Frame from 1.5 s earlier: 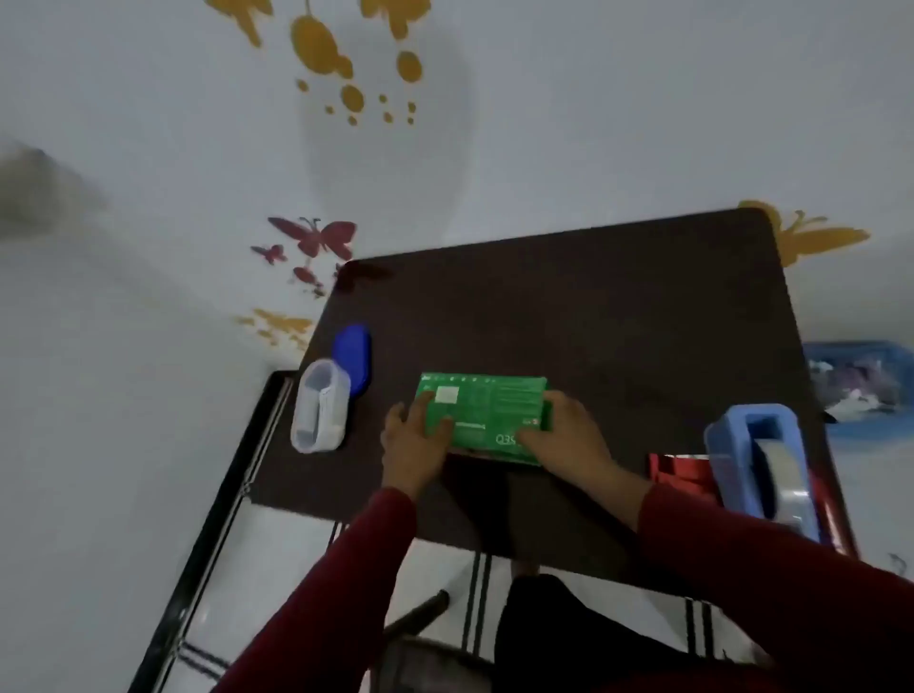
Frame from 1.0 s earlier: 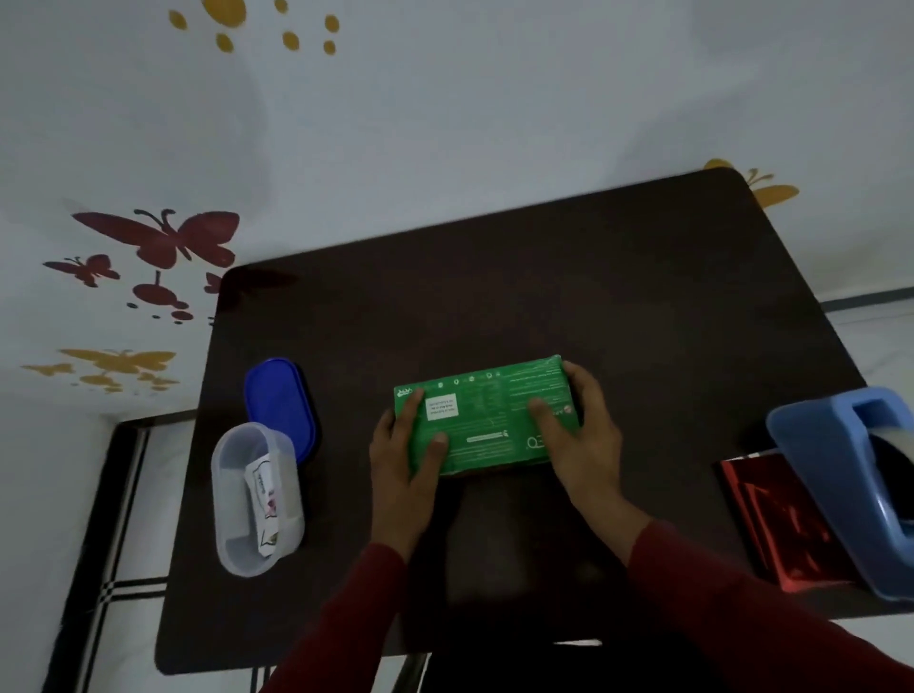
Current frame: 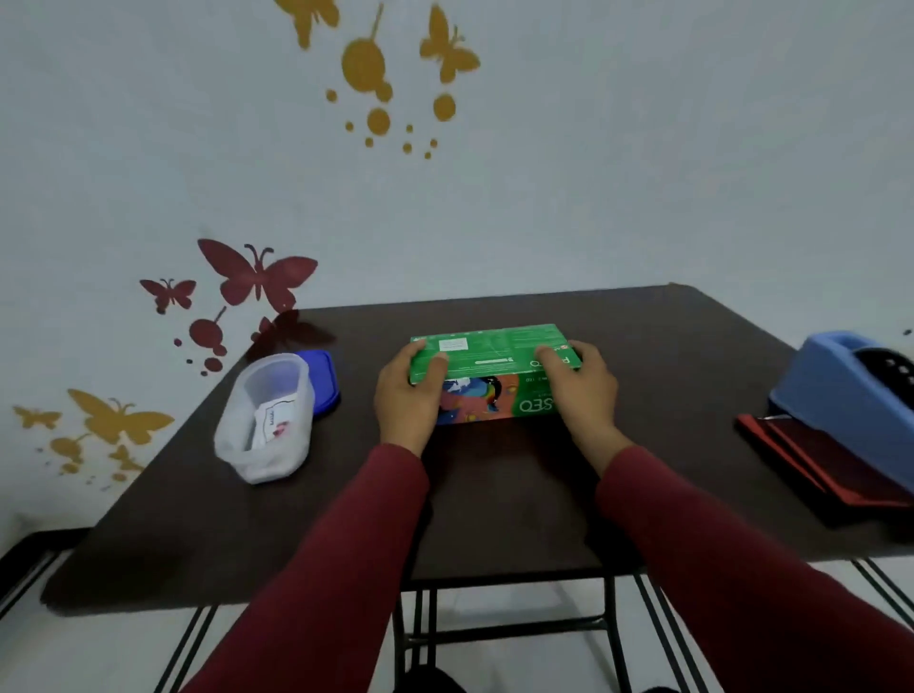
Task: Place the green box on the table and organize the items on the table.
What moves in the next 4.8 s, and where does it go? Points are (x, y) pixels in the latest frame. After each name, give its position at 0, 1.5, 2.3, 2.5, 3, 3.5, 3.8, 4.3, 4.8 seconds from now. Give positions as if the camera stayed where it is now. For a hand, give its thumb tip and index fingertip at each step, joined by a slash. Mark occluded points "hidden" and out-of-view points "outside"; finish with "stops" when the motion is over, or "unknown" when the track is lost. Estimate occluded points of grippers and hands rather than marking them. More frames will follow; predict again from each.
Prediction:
green tissue box: (493, 372) (455, 374) (455, 374) (455, 374) (463, 413) (169, 494) (174, 488) (196, 423) (196, 423)
clear plastic container: (266, 417) (291, 413) (262, 344) stops
blue plastic lid: (318, 380) (301, 370) (309, 336) stops
blue tape dispenser: (853, 400) (853, 400) (853, 400) (853, 400) (853, 400) (853, 400) (853, 400) (853, 400) (882, 428)
left hand: (444, 358)/(428, 343) (270, 373)/(283, 376) (263, 291)/(269, 302) (381, 300)/(382, 292) (466, 357)/(439, 367) (197, 417)/(169, 450) (194, 397)/(174, 409) (573, 391)/(573, 382) (818, 435)/(789, 435)
right hand: (544, 345)/(558, 345) (301, 362)/(325, 374) (314, 335)/(318, 343) (377, 341)/(374, 354) (483, 391)/(493, 390) (253, 445)/(238, 432) (270, 433)/(262, 421) (619, 402)/(615, 374) (886, 417)/(870, 339)

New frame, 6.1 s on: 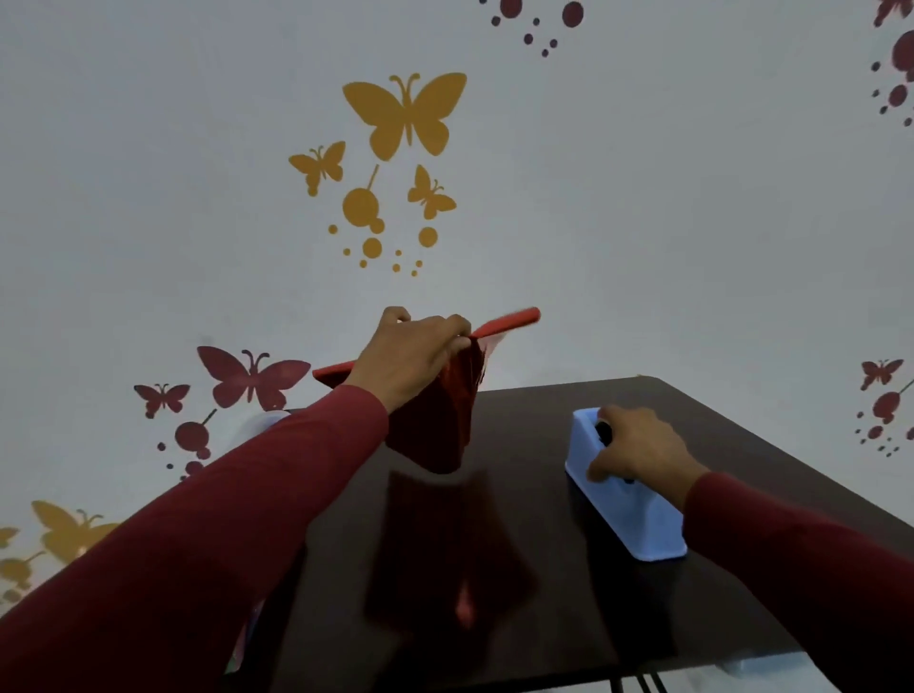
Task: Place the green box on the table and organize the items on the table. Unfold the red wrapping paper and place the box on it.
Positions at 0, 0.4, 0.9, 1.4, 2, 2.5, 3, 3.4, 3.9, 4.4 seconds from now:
blue tape dispenser: (624, 489) (603, 481) stops
red foil wrapping paper: (436, 400) (430, 408) (453, 473) (449, 486) (448, 457) (454, 512) (484, 559) (455, 556) (458, 549) (451, 539)
left hand: (464, 333)/(458, 332) (478, 369)/(476, 336) (422, 508)/(406, 512) (398, 450)/(388, 451) (418, 434)/(407, 426) (437, 462)/(417, 486) (453, 488)/(430, 486) (428, 466)/(426, 482) (433, 483)/(431, 461) (422, 458)/(414, 448)
right hand: (592, 478)/(602, 432) (505, 384)/(487, 334) (535, 498)/(507, 485) (486, 462)/(484, 455) (481, 429)/(466, 394) (514, 514)/(490, 536) (463, 482)/(465, 472) (468, 539)/(475, 514) (462, 500)/(470, 479) (444, 472)/(452, 455)

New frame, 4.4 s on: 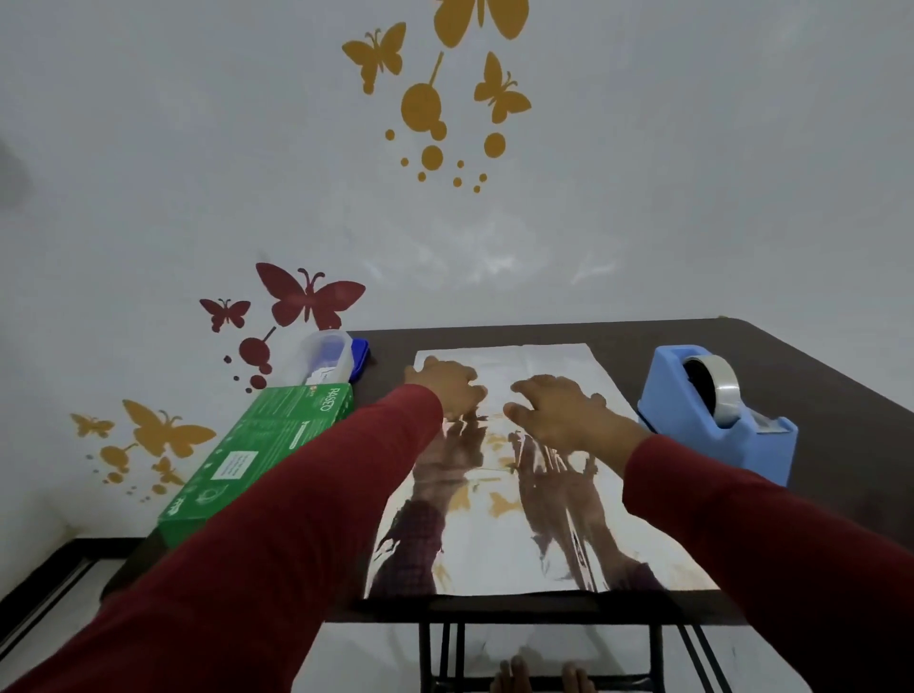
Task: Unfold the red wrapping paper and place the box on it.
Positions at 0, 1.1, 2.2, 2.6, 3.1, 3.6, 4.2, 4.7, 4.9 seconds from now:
green tissue box: (260, 450) (438, 384) (513, 422) stops
red foil wrapping paper: (507, 469) (530, 500) (530, 500) (525, 501) (521, 491) (539, 480) (541, 496) stops
left hand: (481, 386)/(472, 376) (406, 441)/(406, 343) (490, 369)/(493, 343) (466, 349)/(465, 333) (456, 347)/(452, 344) (459, 329)/(461, 315) (442, 361)/(438, 378) (438, 383)/(421, 392) (439, 384)/(422, 393)
right hand: (507, 401)/(513, 385) (474, 355)/(483, 364) (557, 338)/(553, 342) (536, 351)/(527, 338) (542, 347)/(534, 343) (555, 322)/(551, 319) (589, 412)/(566, 399) (590, 417)/(575, 403) (590, 414)/(573, 401)

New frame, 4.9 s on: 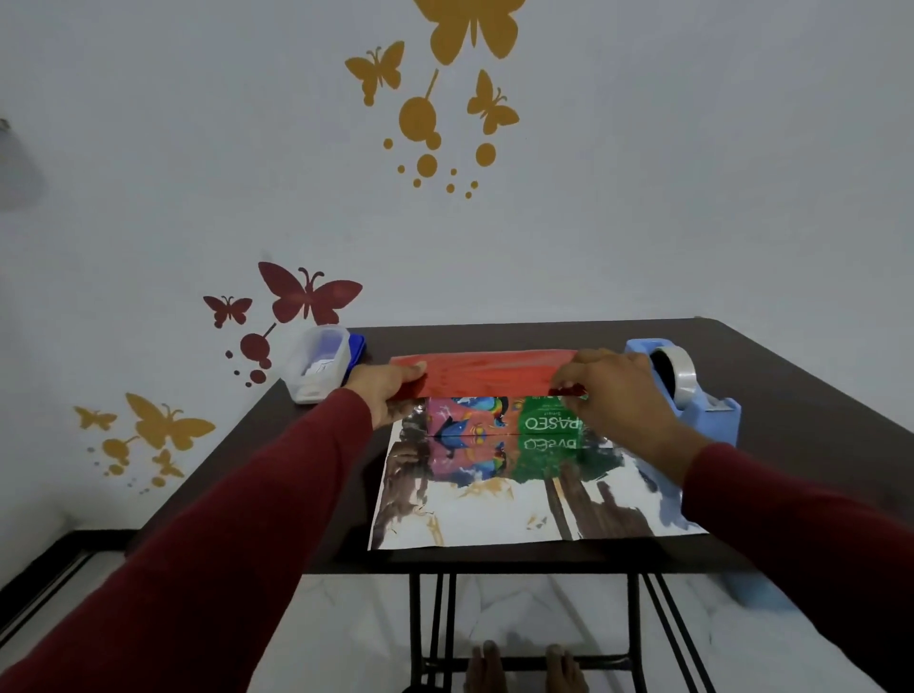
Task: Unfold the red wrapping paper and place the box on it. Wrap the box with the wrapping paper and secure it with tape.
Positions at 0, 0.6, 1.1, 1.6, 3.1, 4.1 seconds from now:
blue tape dispenser: (683, 393) (683, 393) (683, 393) (683, 393) (685, 411) (682, 405)
red foil wrapping paper: (514, 462) (517, 458) (517, 460) (548, 447) (548, 447) (529, 462)
piece of clear tape: hidden hidden hidden hidden (714, 415) (577, 355)
left hand: (431, 372)/(415, 380) (448, 406)/(456, 392) (427, 432)/(454, 407) (536, 405)/(538, 406) (653, 455)/(706, 367) (491, 415)/(498, 376)
right hand: (566, 398)/(550, 387) (572, 404)/(564, 397) (583, 419)/(571, 410) (624, 390)/(609, 389) (715, 423)/(715, 423) (578, 394)/(573, 347)

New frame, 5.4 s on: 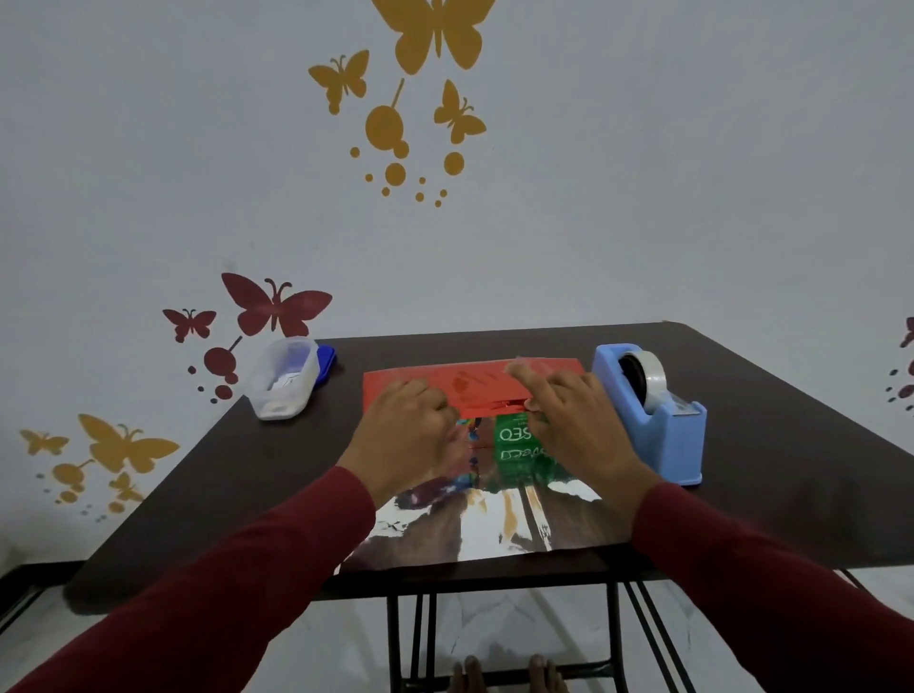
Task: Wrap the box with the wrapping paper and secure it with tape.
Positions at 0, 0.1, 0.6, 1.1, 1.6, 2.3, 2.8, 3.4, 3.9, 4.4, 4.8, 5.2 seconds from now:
blue tape dispenser: (650, 410) (650, 410) (650, 410) (650, 410) (650, 410) (650, 410) (650, 410) (650, 410) (667, 419) (670, 417) (669, 423) (663, 419)
red foil wrapping paper: (483, 464) (485, 464) (491, 463) (491, 468) (490, 465) (486, 468) (487, 467) (494, 465) (486, 404) stops
piece of clear tape: (514, 367) (516, 367) (550, 383) (535, 410) (531, 408) (531, 410) (535, 408) hidden hidden hidden hidden hidden
piece of clear tape: hidden hidden hidden hidden hidden hidden hidden hidden hidden hidden (682, 420) (695, 438)
left hand: (454, 425)/(447, 423) (484, 395)/(481, 402) (507, 407)/(512, 389) (507, 406)/(513, 392) (507, 408)/(513, 393) (506, 408)/(514, 394) (507, 408)/(514, 394) (524, 409)/(531, 384) (624, 437)/(648, 355) (625, 434)/(660, 362) (623, 442)/(666, 372) (615, 448)/(660, 369)
right hand: (543, 416)/(516, 363) (540, 417)/(519, 363) (544, 403)/(547, 379) (538, 412)/(537, 427) (532, 405)/(534, 425) (538, 409)/(543, 440) (540, 405)/(576, 439) (579, 401)/(594, 423) (666, 407)/(671, 421) (682, 391)/(674, 399) (682, 423)/(679, 437) (699, 451)/(713, 465)

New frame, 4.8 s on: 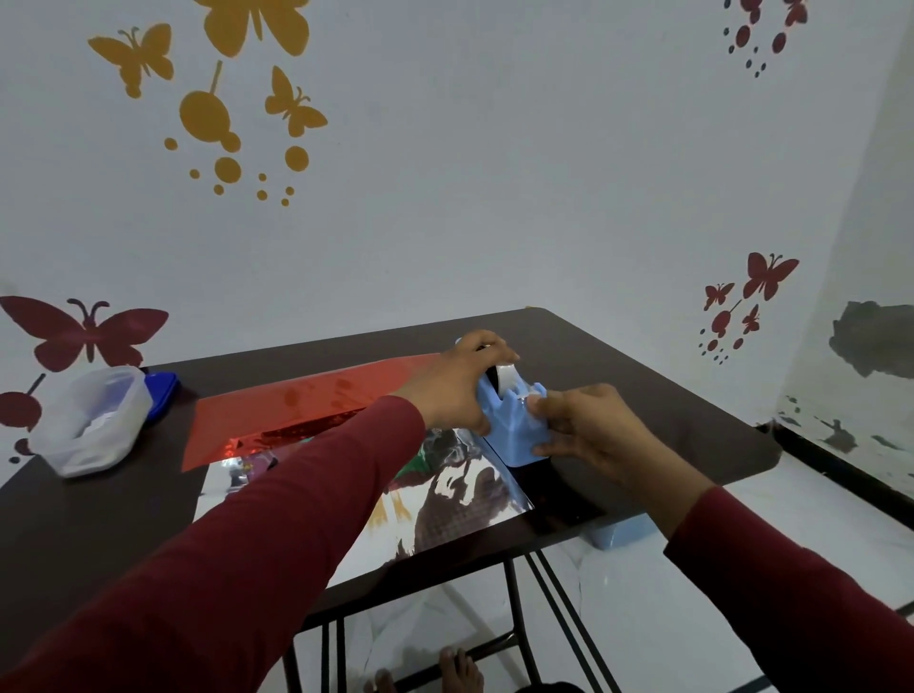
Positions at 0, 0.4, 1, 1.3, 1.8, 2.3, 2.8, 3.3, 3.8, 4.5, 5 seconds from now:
blue tape dispenser: (511, 407) (508, 405) (490, 399) (490, 399) (490, 399) (490, 399) (490, 399) (490, 399) (490, 399) (512, 405) (509, 402)
red foil wrapping paper: (328, 419) (328, 419) (349, 488) (343, 488) (335, 489) (334, 486) (333, 485) (341, 482) (337, 418) stops
piece of clear tape: (528, 402) (541, 416) (467, 399) (386, 413) (328, 432) (334, 429) (328, 429) hidden hidden hidden hidden
left hand: (483, 430)/(514, 358) (475, 437)/(509, 356) (349, 389)/(355, 391) (297, 420)/(310, 414) (293, 427)/(307, 413) (293, 428)/(307, 415) (292, 431)/(307, 416) (293, 431)/(308, 415) (401, 413)/(408, 381) (482, 412)/(499, 343) (483, 420)/(511, 366)
right hand: (528, 405)/(528, 417) (546, 427)/(557, 438) (479, 404)/(472, 396) (392, 416)/(399, 408) (336, 426)/(336, 434) (338, 427)/(359, 425) (345, 426)/(369, 442) (366, 441)/(377, 451) (438, 382)/(454, 399) (511, 382)/(512, 387) (530, 409)/(528, 410)

